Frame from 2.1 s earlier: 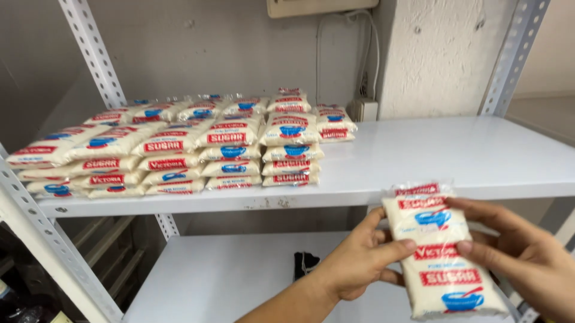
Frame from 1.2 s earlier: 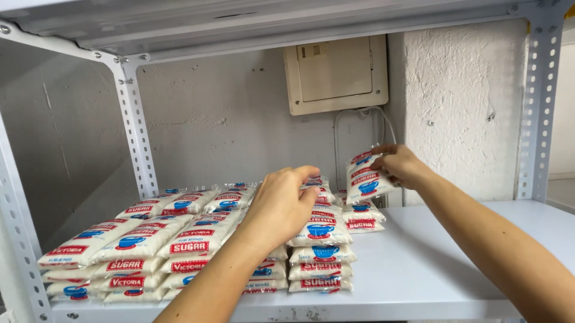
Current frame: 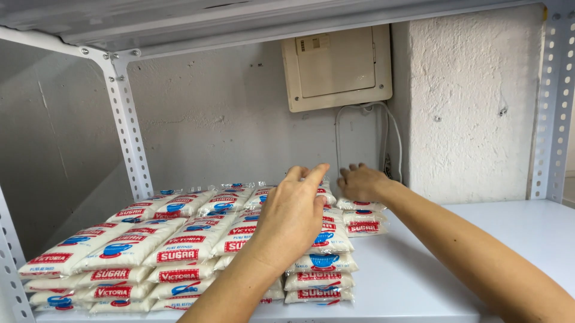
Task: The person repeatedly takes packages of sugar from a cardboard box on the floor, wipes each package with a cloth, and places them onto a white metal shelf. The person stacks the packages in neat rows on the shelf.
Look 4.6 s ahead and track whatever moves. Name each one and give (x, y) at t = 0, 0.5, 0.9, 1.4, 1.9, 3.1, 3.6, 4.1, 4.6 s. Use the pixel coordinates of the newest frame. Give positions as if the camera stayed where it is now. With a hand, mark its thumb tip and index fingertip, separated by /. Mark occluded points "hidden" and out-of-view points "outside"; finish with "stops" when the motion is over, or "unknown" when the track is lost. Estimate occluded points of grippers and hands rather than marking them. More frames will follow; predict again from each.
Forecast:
left hand: (318, 197)/(324, 164) (317, 200)/(325, 172) (318, 204)/(328, 191) (351, 310)/(359, 292) outside outside outside outside outside
right hand: (341, 177)/(343, 171) (336, 192)/(337, 181) (354, 183)/(348, 168) (398, 321)/(370, 269) outside outside outside outside outside

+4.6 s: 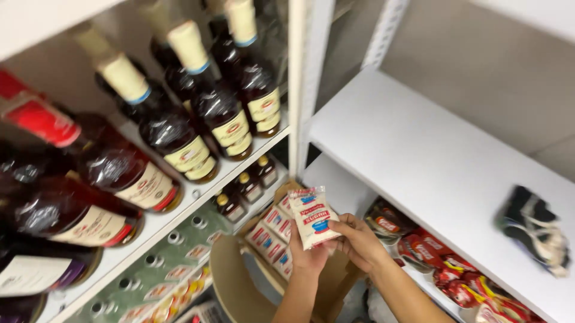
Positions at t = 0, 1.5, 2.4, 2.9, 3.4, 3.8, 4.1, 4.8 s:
Victoria sugar packet: (314, 217) (450, 227) (463, 226) (467, 227) (454, 230) (441, 220) (443, 230) (418, 209)
dark patterned cloth: (534, 230) (472, 206) (484, 229) (493, 255) (550, 236) (498, 238) (495, 213) (481, 256)
left hand: (290, 220)/(309, 207) (424, 201)/(457, 198) (458, 200)/(469, 172) (409, 177)/(419, 169) (408, 191)/(467, 197) (418, 194)/(459, 194) (419, 201)/(456, 200) (387, 185)/(421, 173)
right hand: (333, 220)/(332, 223) (459, 216)/(480, 190) (501, 215)/(479, 199) (532, 243)/(479, 212) outside/(564, 203) (453, 248)/(487, 213) (458, 211)/(482, 190) (488, 268)/(451, 245)

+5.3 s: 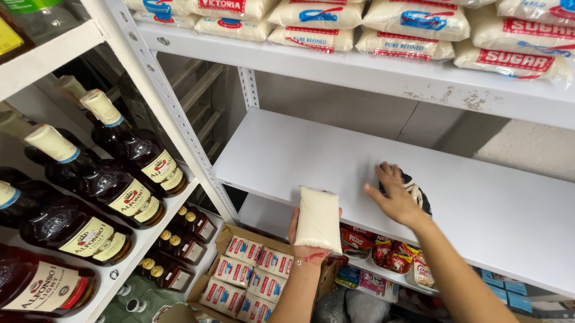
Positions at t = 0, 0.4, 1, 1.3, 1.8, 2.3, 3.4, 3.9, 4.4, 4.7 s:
Victoria sugar packet: (318, 221) (345, 214) (400, 224) (413, 227) (415, 225) (476, 246) outside outside outside outside
left hand: (294, 207)/(316, 192) (327, 195)/(331, 175) (385, 222)/(374, 196) (394, 226)/(385, 194) (401, 221)/(386, 194) (450, 234)/(435, 204) outside outside outside outside
right hand: (361, 198)/(378, 169) (357, 192)/(342, 181) (448, 217)/(406, 196) (454, 206)/(427, 183) (433, 216)/(423, 204) (497, 237)/(486, 205) outside outside outside outside

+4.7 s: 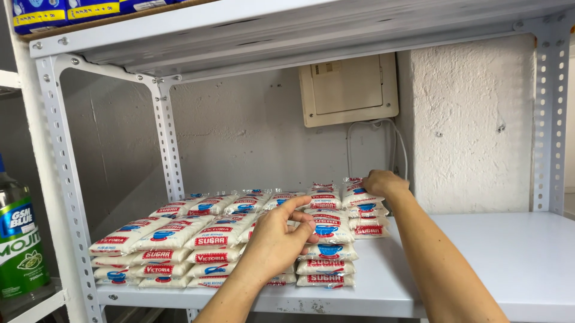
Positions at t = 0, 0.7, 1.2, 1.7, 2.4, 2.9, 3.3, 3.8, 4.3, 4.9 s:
Victoria sugar packet: (361, 192) (363, 197) (361, 197) (352, 201) (352, 201) hidden hidden hidden hidden hidden
left hand: (311, 223)/(310, 201) (315, 230)/(317, 205) (318, 234)/(319, 209) (316, 243)/(323, 233) outside outside outside outside outside outside
right hand: (366, 181)/(372, 179) (346, 189)/(350, 181) (347, 190)/(344, 187) (360, 212)/(354, 192) outside outside outside outside outside outside

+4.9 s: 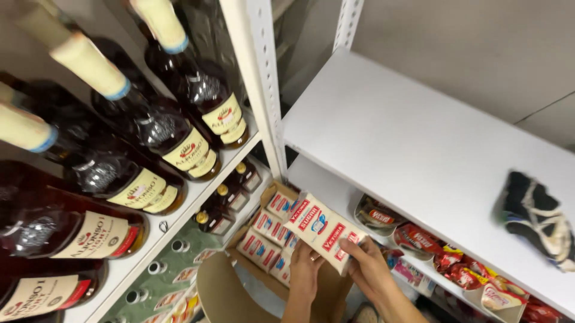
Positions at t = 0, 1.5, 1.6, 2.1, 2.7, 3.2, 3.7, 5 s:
Victoria sugar packet: (325, 231) (455, 194) (458, 197) (477, 193) (500, 240) (548, 253) outside (477, 209)
dark patterned cloth: (537, 219) (522, 194) (531, 205) (561, 236) outside (539, 285) (570, 298) (520, 292)
left hand: (306, 239)/(313, 232) (444, 173)/(448, 155) (451, 176)/(449, 157) (480, 199)/(485, 178) (497, 219)/(499, 194) outside outside (408, 225)/(452, 186)
right hand: (346, 241)/(343, 233) (518, 221)/(517, 183) outside/(552, 176) (502, 273)/(569, 215) (557, 247)/outside outside/(538, 232) outside/(559, 233) (459, 316)/(454, 257)

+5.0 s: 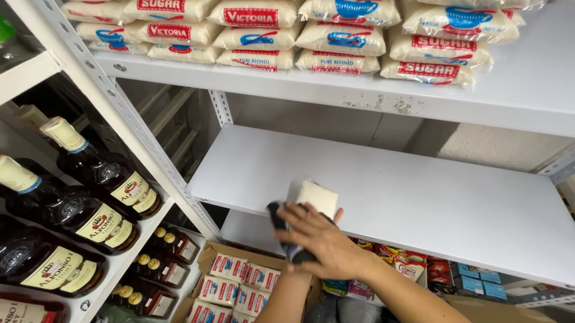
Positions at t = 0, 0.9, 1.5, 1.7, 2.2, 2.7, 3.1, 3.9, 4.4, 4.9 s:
Victoria sugar packet: (314, 208) (308, 217) (371, 225) (378, 230) (433, 242) outside (491, 57) (489, 75) (499, 69) (502, 64)
dark patterned cloth: (290, 235) (415, 216) stops
left hand: (273, 230)/(292, 198) (281, 205)/(308, 189) (352, 212)/(335, 190) (367, 228)/(364, 206) (419, 233)/(410, 210) (511, 174)/(508, 140) (455, 158)/(452, 131) (461, 169)/(462, 152) (445, 167)/(451, 150) (434, 175)/(445, 155)
right hand: (289, 269)/(276, 233) (322, 196)/(318, 183) (420, 221)/(377, 199) (427, 218)/(390, 199) (451, 230)/(453, 203) outside (519, 17)/(507, 23) (491, 56)/(482, 36) (512, 61)/(501, 25) (509, 55)/(502, 21)

